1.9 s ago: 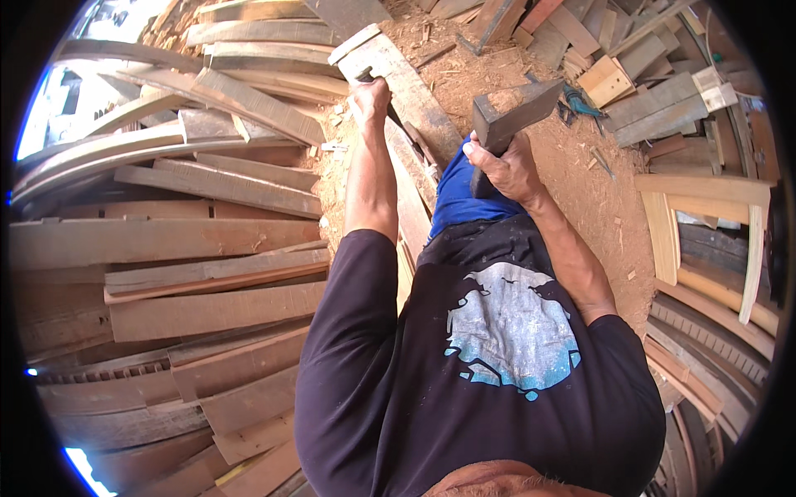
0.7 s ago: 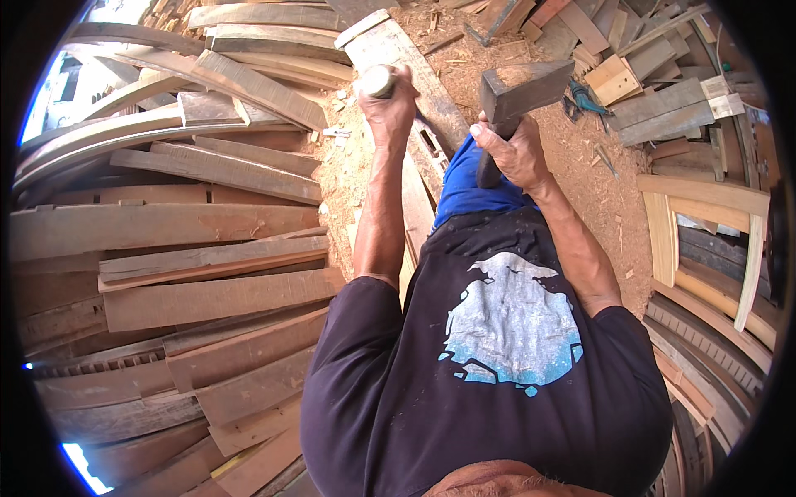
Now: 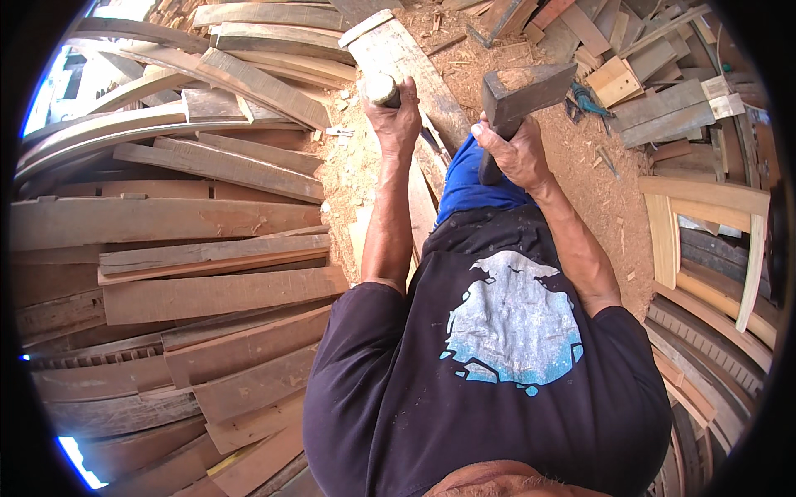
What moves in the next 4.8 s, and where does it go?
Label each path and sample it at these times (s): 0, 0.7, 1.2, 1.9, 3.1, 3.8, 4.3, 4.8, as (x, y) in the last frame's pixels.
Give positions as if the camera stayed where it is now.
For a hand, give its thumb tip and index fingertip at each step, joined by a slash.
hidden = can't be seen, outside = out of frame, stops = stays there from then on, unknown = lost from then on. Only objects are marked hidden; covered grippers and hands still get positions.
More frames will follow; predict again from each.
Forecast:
dark square-headed hammer: (509, 118) (450, 106) (482, 97) (551, 119) (450, 120) (463, 239) (504, 166) (521, 164)
dark chisel with pale butt: (388, 97) (427, 131) (442, 150) (544, 195) (498, 146) (458, 261) (463, 274) (463, 274)
long grooved beam with mortises: (434, 147) (434, 147) (434, 147) (434, 147) (503, 302) (517, 336) (514, 309) (506, 270)
left hand: (409, 79)/(405, 86) (444, 109)/(435, 102) (462, 151)/(462, 145) (548, 200)/(566, 170) (454, 160)/(418, 168) (528, 312)/(509, 316) (529, 316)/(516, 314) (525, 288)/(510, 283)
right hand: (477, 131)/(480, 127) (460, 113)/(459, 92) (473, 122)/(474, 104) (541, 139)/(540, 142) (465, 136)/(462, 127) (453, 252)/(462, 249) (491, 182)/(496, 183) (495, 155)/(499, 158)

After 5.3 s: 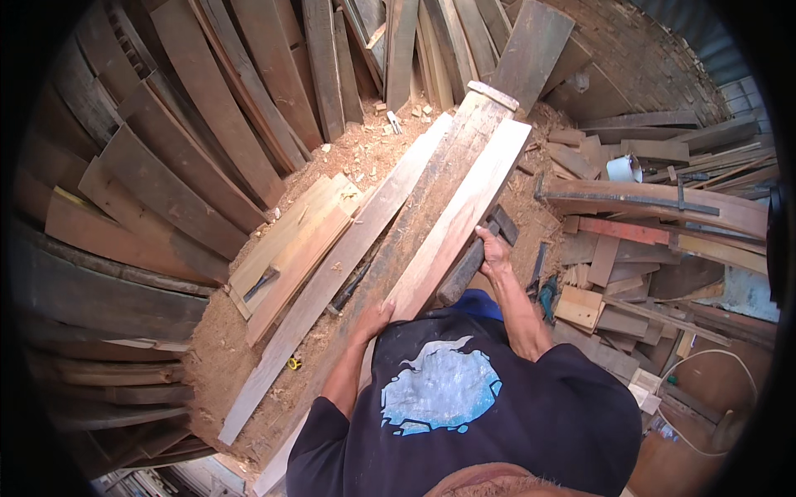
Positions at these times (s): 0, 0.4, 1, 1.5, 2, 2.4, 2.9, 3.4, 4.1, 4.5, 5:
dark square-headed hammer: (479, 251) (543, 223) (578, 222) (564, 229) (530, 206) (496, 214) (488, 253) (480, 233) (484, 166) (457, 196) (467, 198)
long grooved beam with mortises: (410, 292) (402, 325) (398, 326) (400, 321) (385, 306) (379, 313) (379, 321) (381, 320) (385, 325) (368, 343) (360, 353)
left hand: (394, 301)/(384, 304) (398, 311)/(410, 333) (393, 316)/(404, 339) (391, 312)/(401, 331) (375, 316)/(369, 307) (377, 332)/(356, 320) (377, 339)/(367, 324) (372, 342)/(369, 320) (415, 301)/(409, 293) (387, 329)/(383, 314) (376, 339)/(364, 319)
right hand: (476, 229)/(472, 224) (525, 222)/(526, 225) (561, 216)/(575, 205) (550, 222)/(558, 225) (510, 203)/(519, 215) (480, 211)/(492, 222) (484, 231)/(481, 235) (480, 209)/(479, 218) (488, 147)/(484, 153) (461, 173)/(456, 180) (451, 179)/(453, 181)

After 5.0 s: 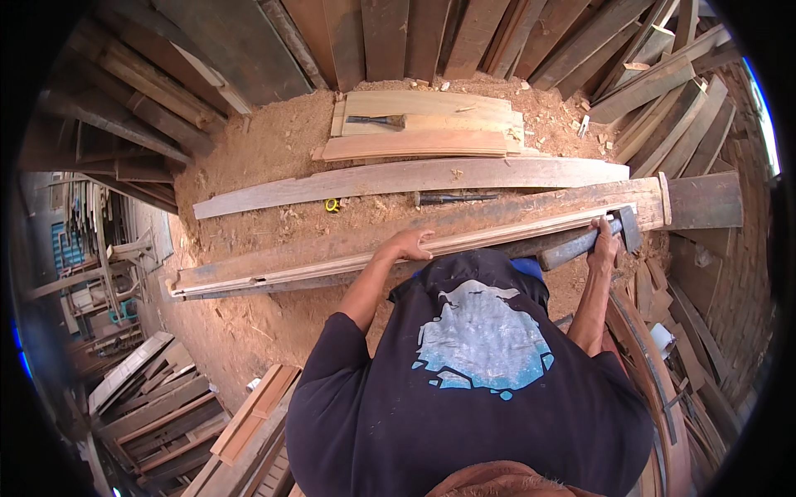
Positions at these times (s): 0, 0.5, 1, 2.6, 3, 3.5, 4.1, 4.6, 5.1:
dark square-headed hammer: (595, 239) (537, 190) (566, 205) (647, 292) (649, 295) (646, 295) (634, 256) (635, 224) (629, 228)
long grooved beam with mortises: (404, 252) (626, 244) (626, 244) (626, 244) (626, 244) (626, 244) (626, 244) (626, 244) (585, 241)
reddish plank with tenons: (413, 145) (413, 145) (413, 161) (676, 92) (692, 121) (693, 149) (676, 136) (650, 101) (657, 105)
left hand: (428, 255)/(433, 230) (433, 175)/(427, 179) (406, 153)/(398, 166) (681, 171)/(679, 148) (692, 187)/(692, 166) (679, 214)/(678, 206) (650, 213)/(651, 209) (620, 214)/(624, 206) (590, 210)/(592, 197)
right hand: (600, 215)/(597, 217) (530, 166)/(527, 174) (558, 187)/(556, 199) (657, 285)/(652, 283) (660, 288)/(654, 288) (657, 288)/(651, 288) (640, 246)/(635, 249) (642, 222)/(648, 213) (715, 216)/(693, 179)

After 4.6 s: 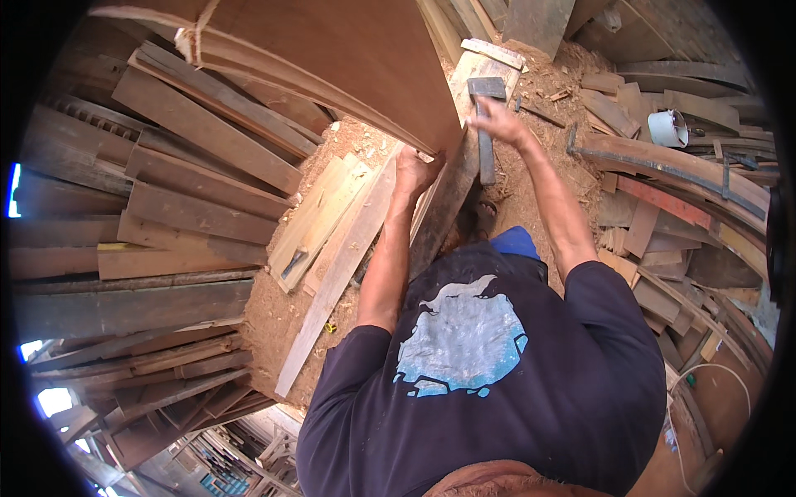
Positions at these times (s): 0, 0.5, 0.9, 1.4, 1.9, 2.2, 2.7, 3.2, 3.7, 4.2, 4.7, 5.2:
long grooved beam with mortises: (419, 217) (406, 241) (398, 255) (390, 268) (381, 285) (374, 313) (378, 310) (378, 310) (369, 320) (370, 328) stops
reddish plank with tenons: (342, 56) (339, 58) (334, 61) (348, 62) (374, 68) (405, 66) (275, 198) (311, 270) (306, 268) (312, 271) (305, 275) (292, 254)
left hand: (445, 150)/(441, 138) (449, 157)/(438, 147) (449, 159)/(438, 149) (449, 157)/(440, 147) (447, 163)/(436, 150) (434, 210)/(413, 188) (370, 202)/(345, 185) (326, 260)/(327, 259) (310, 265)/(316, 262) (330, 285)/(321, 291) (306, 301)/(313, 296) (310, 280)/(312, 286)
right hand: (472, 124)/(483, 97) (426, 74)/(396, 73) (432, 74)/(398, 77) (442, 74)/(403, 76) (438, 74)/(402, 73) (416, 19)/(388, 24) (262, 192)/(288, 177) (353, 203)/(365, 185) (385, 246)/(396, 232) (385, 262)/(395, 249) (394, 257)/(404, 245) (399, 255)/(409, 243)

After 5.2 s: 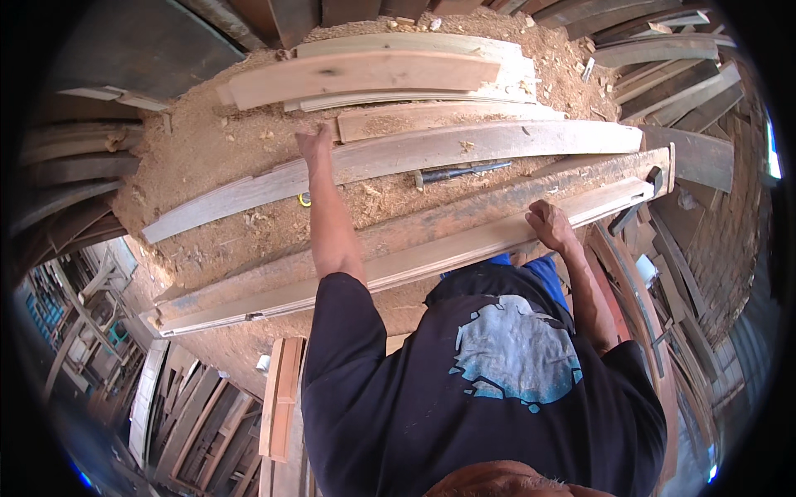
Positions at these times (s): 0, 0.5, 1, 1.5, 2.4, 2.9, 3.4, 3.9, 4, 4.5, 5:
long grooved beam with mortises: (417, 261) (426, 255) (434, 255) stops
reddish plank with tenons: (361, 75) outside stops
tan knotted plank with tenons: (442, 118) (439, 118) (491, 139) (523, 140) (691, 239) (707, 275) (431, 334) (437, 353) (463, 283) (527, 289) (530, 273)
left hand: (324, 119)/(311, 127) (330, 122)/(326, 118) (458, 182)/(461, 159) (362, 300)/(364, 273) (561, 317)/(555, 292) (567, 302)/(562, 279) (476, 371)/(460, 344) (412, 356)/(396, 326) (420, 343)/(416, 315) (394, 305)/(407, 290) (422, 299)/(440, 294)
right hand: (528, 216)/(533, 208) (525, 218)/(529, 210) (548, 128)/(517, 134) (588, 141)/(573, 121) (689, 320)/(675, 277) (635, 344)/(638, 320) (528, 346)/(530, 314) (562, 341)/(540, 300) (589, 330)/(577, 303) (558, 343)/(574, 310) (574, 333)/(567, 295)

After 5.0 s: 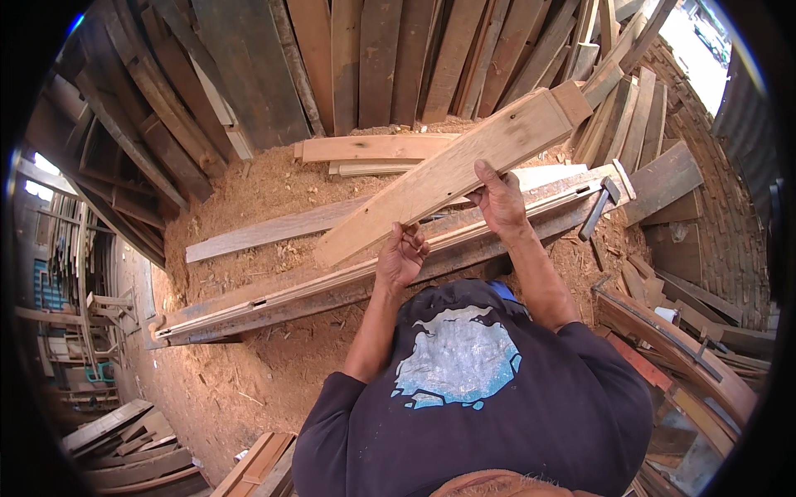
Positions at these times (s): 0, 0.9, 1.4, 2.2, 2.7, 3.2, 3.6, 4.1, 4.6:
tan knotted plank with tenons: (454, 171) (405, 162) (401, 170) (398, 139) (339, 169) (373, 140) (469, 109) (528, 110) (474, 131)
left hand: (392, 224)/(407, 225) (368, 289)/(410, 264) (363, 274)/(409, 259) (391, 218)/(347, 169) (355, 246)/(338, 214) (404, 240)/(382, 222) (498, 211)/(475, 192) (533, 180)/(520, 167) (492, 200)/(474, 190)
right hand: (481, 163)/(472, 157) (502, 163)/(484, 166) (481, 173)/(472, 175) (400, 129)/(395, 114) (356, 176)/(347, 163) (579, 212)/(583, 213) (595, 218)/(596, 220) (590, 252)/(595, 252) (570, 228)/(576, 230)

